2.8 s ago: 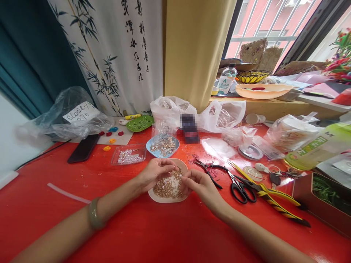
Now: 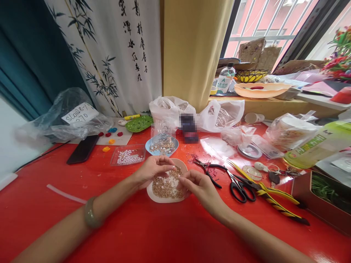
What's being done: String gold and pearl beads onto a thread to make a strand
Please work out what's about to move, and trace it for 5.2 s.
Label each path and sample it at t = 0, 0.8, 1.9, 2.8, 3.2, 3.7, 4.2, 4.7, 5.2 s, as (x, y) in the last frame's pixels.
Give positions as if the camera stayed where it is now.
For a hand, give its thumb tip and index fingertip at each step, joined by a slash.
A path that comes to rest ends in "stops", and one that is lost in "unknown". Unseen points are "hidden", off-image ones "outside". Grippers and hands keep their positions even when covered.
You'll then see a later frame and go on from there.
left hand: (175, 167)/(173, 166) (177, 174)/(177, 162) (175, 179)/(173, 178) (176, 174)/(176, 176) (175, 165)/(173, 164) (175, 166)/(173, 166) (176, 168)/(175, 160) (177, 170)/(177, 169) (178, 169)/(175, 171)

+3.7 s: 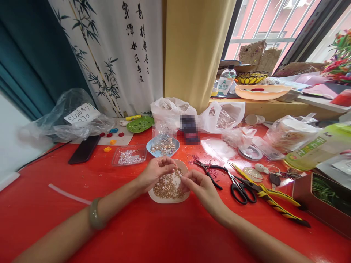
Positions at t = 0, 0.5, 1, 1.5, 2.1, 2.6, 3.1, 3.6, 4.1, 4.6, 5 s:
thin thread with gold and pearl beads: (180, 174) (180, 174) (180, 175) (179, 176) (184, 170) (190, 166) (182, 177) stops
left hand: (176, 166)/(175, 166) (177, 169)/(176, 161) (179, 170)/(178, 170) (179, 170)/(177, 172) (168, 178)/(172, 180) (169, 182)/(170, 183) (178, 171)/(177, 170) (178, 172)/(176, 170) (177, 173)/(177, 171) (179, 176)/(179, 169) (171, 184)/(174, 179)
right hand: (182, 176)/(183, 184) (182, 175)/(183, 183) (181, 177)/(182, 183) (181, 180)/(178, 180) (185, 173)/(184, 178) (194, 164)/(191, 169) (182, 181)/(183, 186) (183, 182)/(184, 187) (182, 181)/(183, 186) (182, 179)/(182, 185) (182, 177)/(183, 184)

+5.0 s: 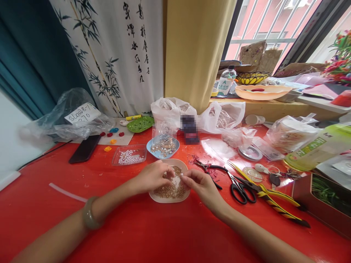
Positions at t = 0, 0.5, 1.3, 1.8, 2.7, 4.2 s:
left hand: (171, 183)/(174, 179) (175, 176)/(174, 178) (177, 169)/(176, 171) (177, 170)/(177, 172) (173, 169)/(177, 170) (179, 174)/(179, 171)

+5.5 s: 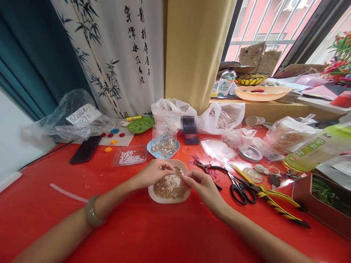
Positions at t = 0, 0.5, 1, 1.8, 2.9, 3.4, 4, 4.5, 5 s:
left hand: (174, 172)/(175, 175) (177, 170)/(177, 169) (177, 172)/(178, 171) (176, 173)/(177, 173) (180, 179)/(184, 171) (170, 182)/(171, 182) (177, 174)/(180, 171) (176, 171)/(178, 169) (167, 175)/(170, 174)

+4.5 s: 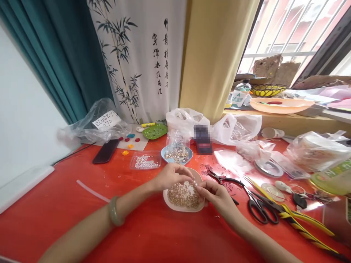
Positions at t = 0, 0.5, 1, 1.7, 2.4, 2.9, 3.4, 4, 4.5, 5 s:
left hand: (193, 180)/(194, 179) (183, 183)/(185, 183) (174, 193)/(176, 194) (176, 203)/(180, 205) (191, 180)/(193, 180) (191, 181)/(192, 180) (191, 184)/(191, 182) stops
right hand: (197, 187)/(199, 195) (197, 186)/(200, 196) (198, 187)/(200, 195) (198, 187)/(199, 194) (197, 190)/(199, 200) (195, 191)/(199, 203) (195, 191)/(198, 201) stops

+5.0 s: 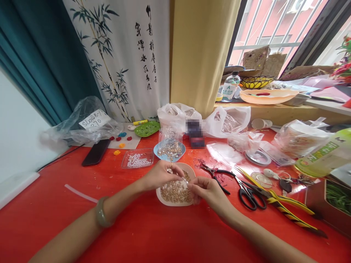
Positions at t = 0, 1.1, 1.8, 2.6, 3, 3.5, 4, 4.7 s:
thin thread with gold and pearl beads: (186, 181) (186, 180) (188, 182) (185, 173) (185, 180) (187, 181) stops
left hand: (184, 179)/(185, 178) (185, 178)/(185, 177) (185, 184)/(186, 187) (175, 170)/(176, 171) (180, 178)/(181, 181) (185, 176)/(185, 176) (187, 179)/(186, 176) (187, 183)/(186, 180)
right hand: (187, 183)/(190, 193) (189, 185)/(183, 182) (190, 183)/(187, 191) (198, 177)/(195, 180) (192, 186)/(186, 183) (193, 189)/(191, 195) (194, 189)/(195, 197) (194, 191)/(195, 198)

